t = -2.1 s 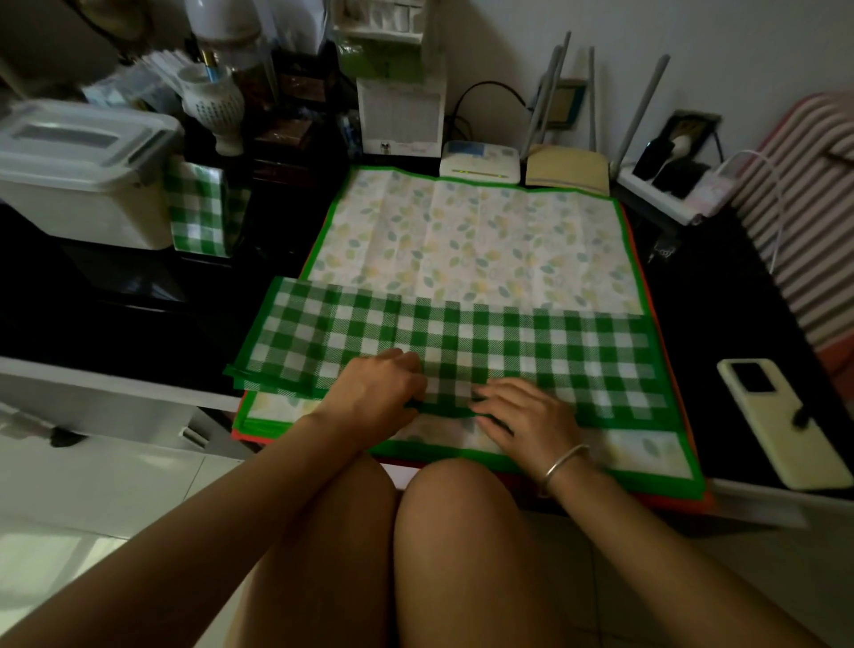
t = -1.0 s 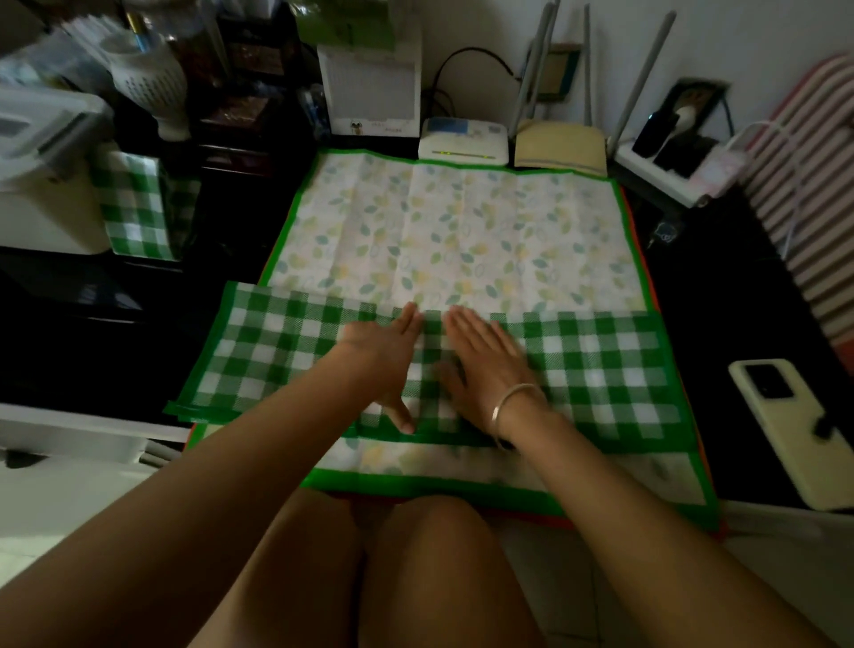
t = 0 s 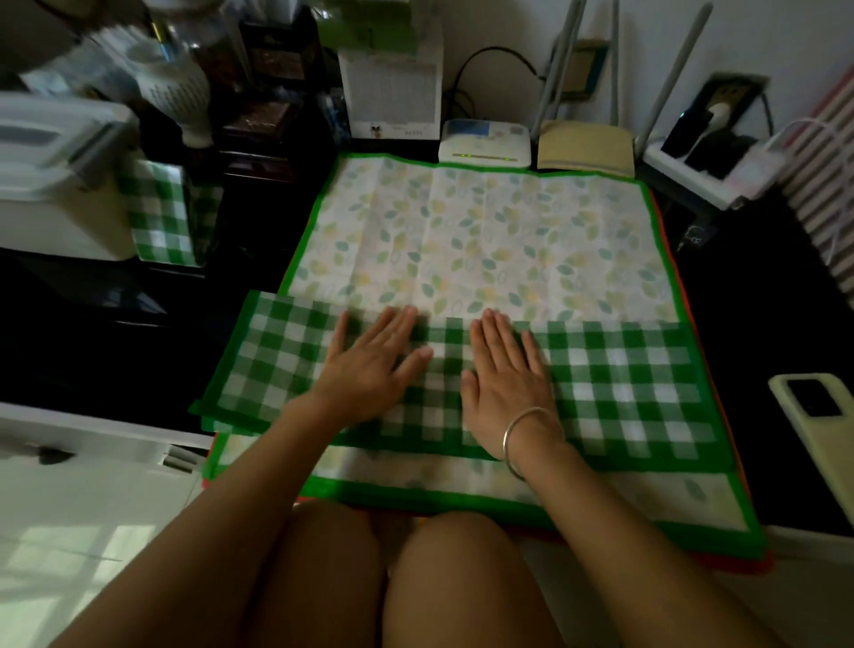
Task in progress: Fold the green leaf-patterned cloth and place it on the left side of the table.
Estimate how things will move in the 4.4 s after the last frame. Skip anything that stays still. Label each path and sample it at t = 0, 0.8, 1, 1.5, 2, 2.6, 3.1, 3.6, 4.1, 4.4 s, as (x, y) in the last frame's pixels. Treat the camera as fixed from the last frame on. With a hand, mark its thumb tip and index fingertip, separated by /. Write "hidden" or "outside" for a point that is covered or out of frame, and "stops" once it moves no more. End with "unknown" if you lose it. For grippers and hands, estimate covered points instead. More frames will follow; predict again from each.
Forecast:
green and white checkered cloth: (456, 382) (455, 380) (458, 382) (473, 374) (474, 369) (470, 363) (468, 362) (458, 359) stops
left hand: (431, 342)/(414, 303) (425, 454)/(413, 441) (423, 447)/(412, 435) (433, 402)/(425, 401) (444, 327)/(444, 320) (438, 317)/(408, 321) (434, 314)/(407, 317) (438, 315)/(410, 315) (467, 329)/(456, 285) (330, 324)/(333, 286)
right hand: (467, 365)/(480, 314) (463, 368)/(472, 311) (474, 378)/(469, 363) (515, 410)/(507, 406) (508, 339)/(515, 344) (510, 322)/(524, 328) (508, 327)/(518, 330) (469, 332)/(465, 293) stops

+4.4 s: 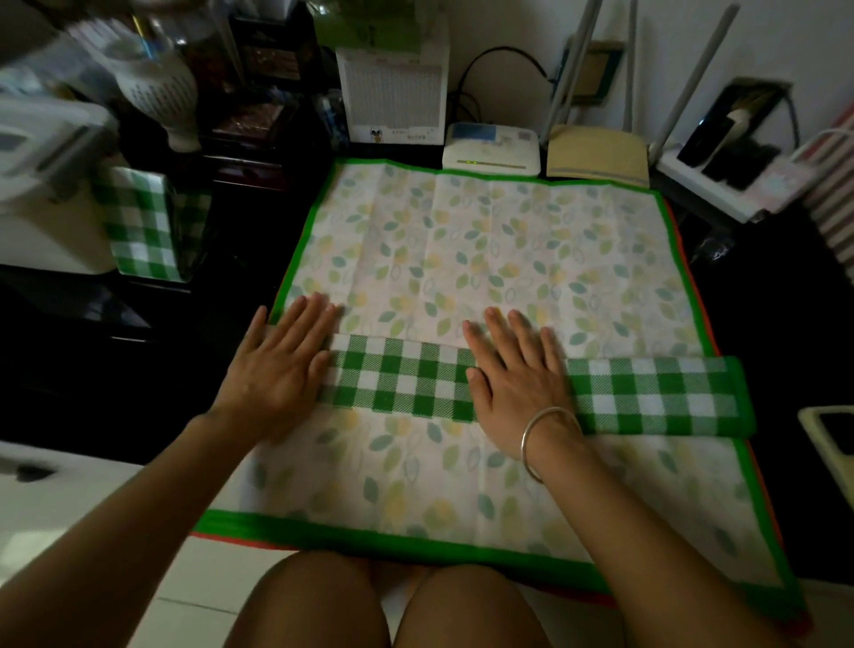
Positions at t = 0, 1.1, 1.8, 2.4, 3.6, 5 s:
green and white checkered cloth: (456, 382) (456, 382) (482, 376) (541, 360) (413, 378) (434, 382)
left hand: (325, 347)/(330, 304) (437, 368)/(450, 323) (476, 404)/(471, 347) (540, 401)/(519, 343) (312, 388)/(306, 394) (413, 393)/(413, 339)
right hand: (475, 365)/(473, 316) (610, 350)/(605, 314) (582, 400)/(563, 405) (581, 347)/(589, 344) (451, 355)/(451, 316) (466, 360)/(504, 310)

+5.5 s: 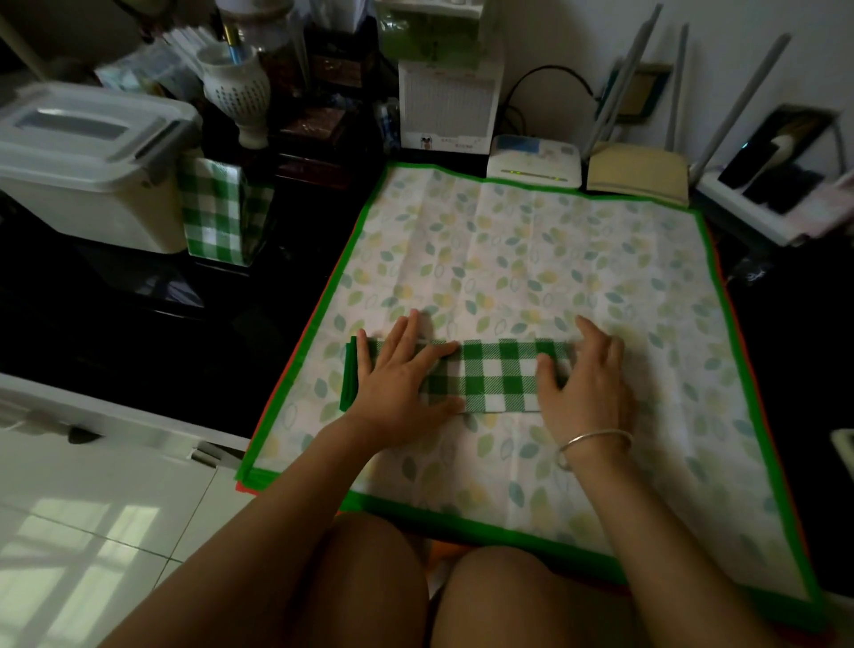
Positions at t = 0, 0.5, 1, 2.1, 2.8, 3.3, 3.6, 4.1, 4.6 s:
green and white checkered cloth: (464, 375) (461, 363) (391, 367) (361, 340) (257, 207) (237, 192) (252, 177) (243, 197) (233, 210)
green and white checkered cloth: (220, 211) (220, 211) (220, 211) (220, 211) (220, 211) (236, 194) (245, 184) (217, 198) (215, 196)
left hand: (464, 396)/(460, 338) (436, 349)/(444, 320) (302, 315)/(327, 299) (307, 325)/(299, 266) (213, 264)/(212, 220) (248, 257)/(212, 220) (259, 249)/(232, 219) (242, 244)/(190, 234) (224, 256)/(215, 245)
right hand: (546, 353)/(578, 321) (497, 338)/(484, 352) (402, 341)/(425, 336) (361, 327)/(380, 322) (242, 218)/(297, 237) (226, 204)/(250, 224) (211, 187)/(259, 204) (216, 196)/(271, 192) (224, 188)/(262, 185)

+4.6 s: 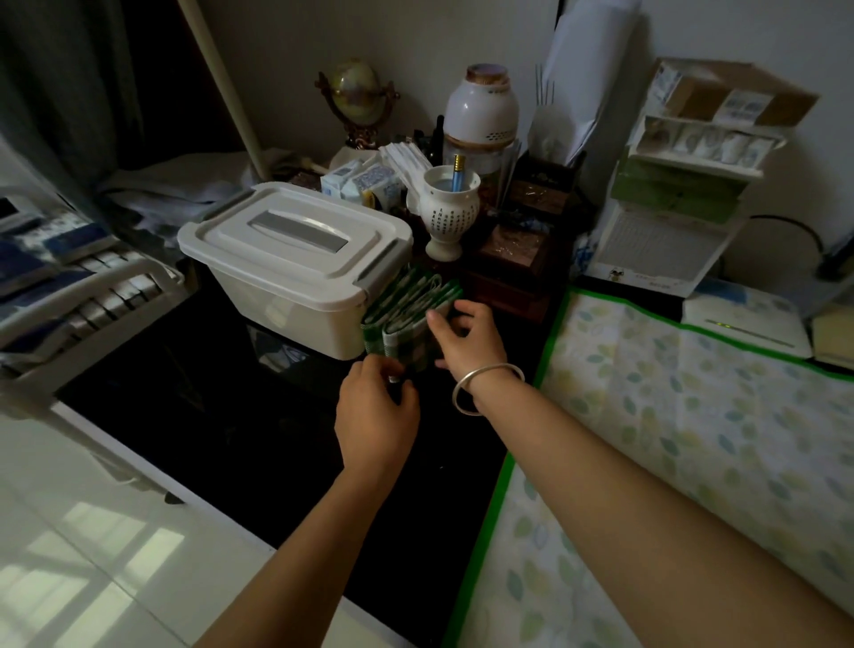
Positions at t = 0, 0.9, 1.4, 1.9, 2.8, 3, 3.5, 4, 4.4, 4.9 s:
green and white checkered cloth: (420, 327) (446, 374) stops
leaf-patterned cloth with green trim: (714, 488) (714, 488) (699, 481) (703, 488) (694, 531) (695, 522) (716, 538) (748, 560) (779, 580) (808, 601)
left hand: (405, 378)/(400, 366) (614, 621)/(609, 589) outside outside (632, 535)/(612, 490) (751, 634)/(712, 540) outside/(724, 566) outside/(714, 573) outside/(709, 573) (652, 638)/(587, 527)
right hand: (424, 308)/(451, 303) (624, 541)/(634, 550) outside outside (850, 594)/(846, 591) (810, 566)/(813, 565) (808, 568)/(814, 568) outside/(766, 583) outside outside

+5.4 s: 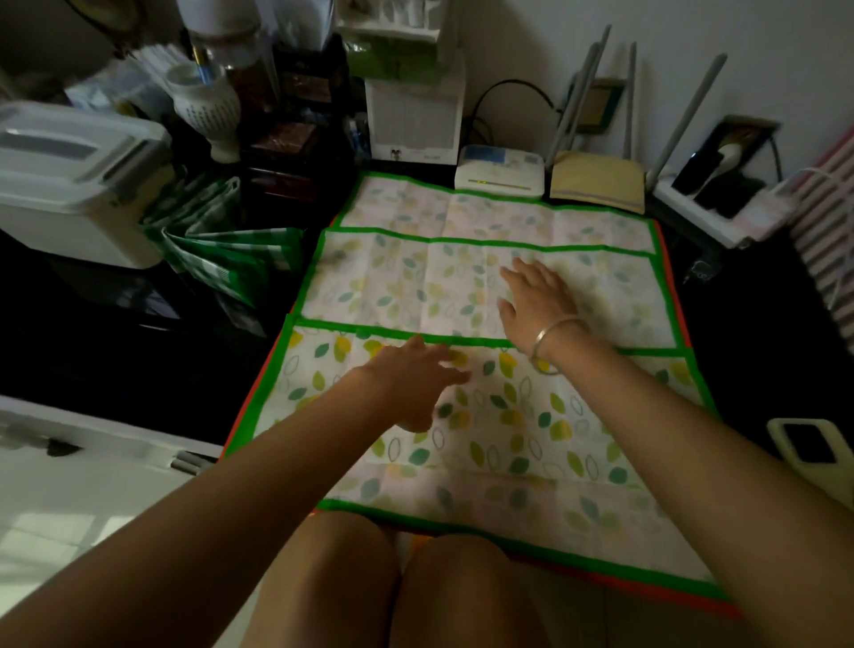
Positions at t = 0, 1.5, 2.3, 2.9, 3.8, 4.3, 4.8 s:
leaf-patterned cloth with green trim: (488, 347) (482, 406) (489, 398) stops
left hand: (431, 410)/(475, 363) (409, 438)/(404, 409) (399, 462)/(400, 453) (450, 426)/(426, 414) (452, 436)/(456, 324) (398, 361)/(391, 314) (436, 451)/(444, 442)
right hand: (499, 296)/(505, 263) (478, 467)/(477, 437) (488, 462)/(489, 461) (456, 377)/(470, 333) (501, 380)/(512, 330) (490, 389)/(504, 339) (496, 391)/(507, 345)

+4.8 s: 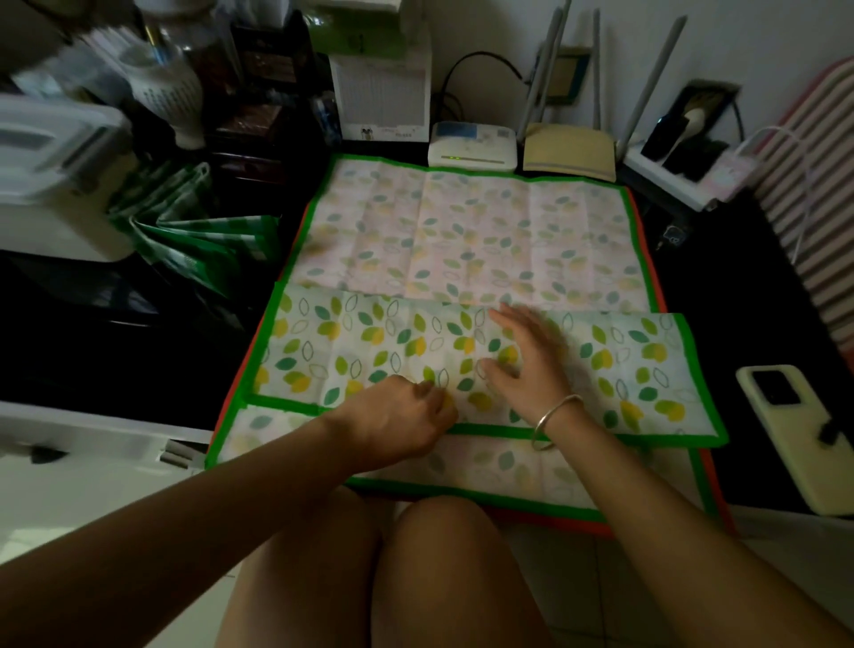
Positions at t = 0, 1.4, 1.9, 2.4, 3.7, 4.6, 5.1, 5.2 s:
leaf-patterned cloth with green trim: (474, 370) (464, 370) (461, 369) (452, 371) (469, 366) (471, 359) (502, 359) (514, 358)
left hand: (423, 421)/(430, 412) (421, 329)/(418, 326) (421, 330)/(414, 335) (420, 328)/(412, 334) (462, 374)/(447, 312) (467, 380)/(444, 310) (483, 385)/(484, 328) (493, 385)/(487, 344)
right hand: (479, 360)/(487, 315) (503, 346)/(504, 337) (497, 332)/(497, 331) (463, 349)/(449, 310) (531, 339)/(519, 298) (559, 355)/(551, 364) (560, 365)/(564, 370) (572, 364)/(578, 364)

